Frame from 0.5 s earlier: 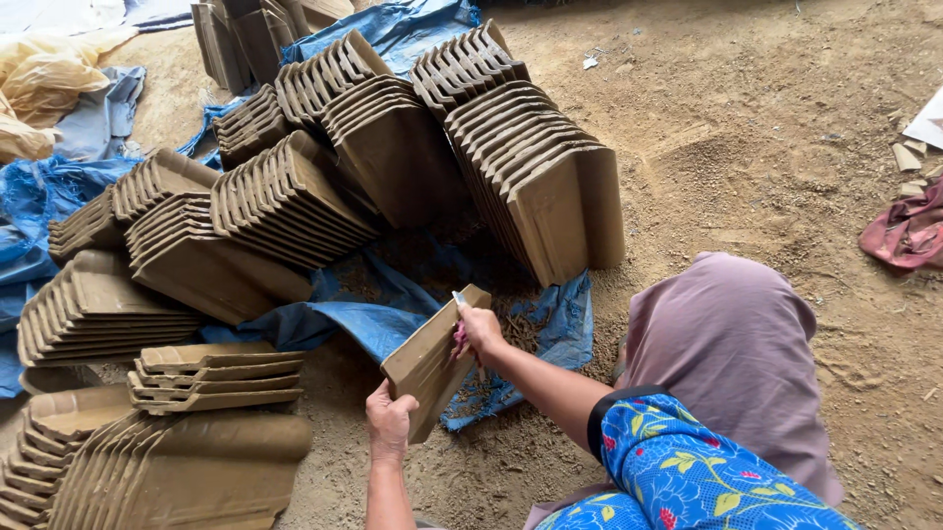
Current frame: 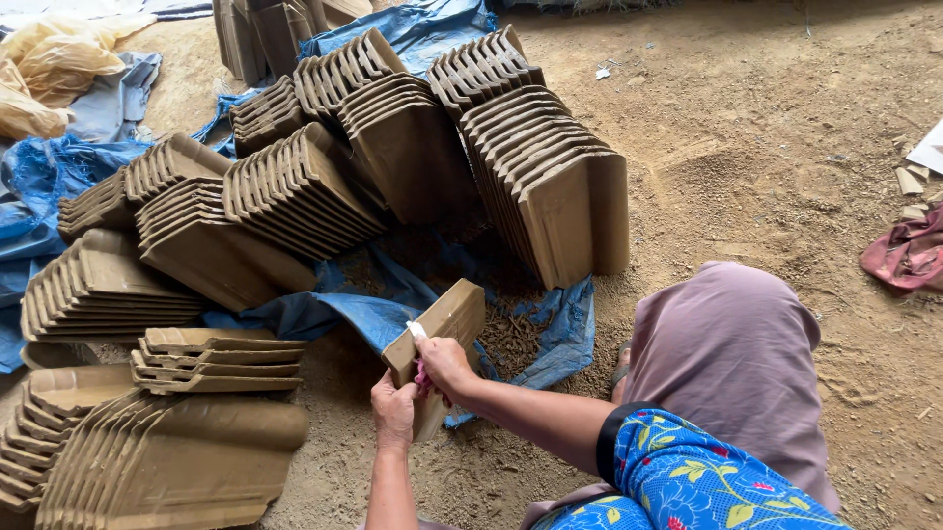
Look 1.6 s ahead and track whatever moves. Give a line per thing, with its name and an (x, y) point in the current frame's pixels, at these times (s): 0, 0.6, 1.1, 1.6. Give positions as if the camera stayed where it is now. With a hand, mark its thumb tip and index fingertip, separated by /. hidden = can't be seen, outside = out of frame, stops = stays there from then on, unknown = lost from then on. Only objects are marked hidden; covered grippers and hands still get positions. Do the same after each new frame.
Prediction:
brown clay roof tile: (441, 342) (437, 343) (422, 371) (419, 368)
small knife with pink handle: (420, 356) (385, 375) (484, 306) (492, 301)
left hand: (418, 387)/(419, 361) (400, 390)/(406, 390) (384, 372)/(381, 375) (368, 379)/(364, 388)
right hand: (419, 337)/(420, 364) (385, 369)/(396, 398) (463, 306)/(465, 308) (498, 313)/(499, 310)

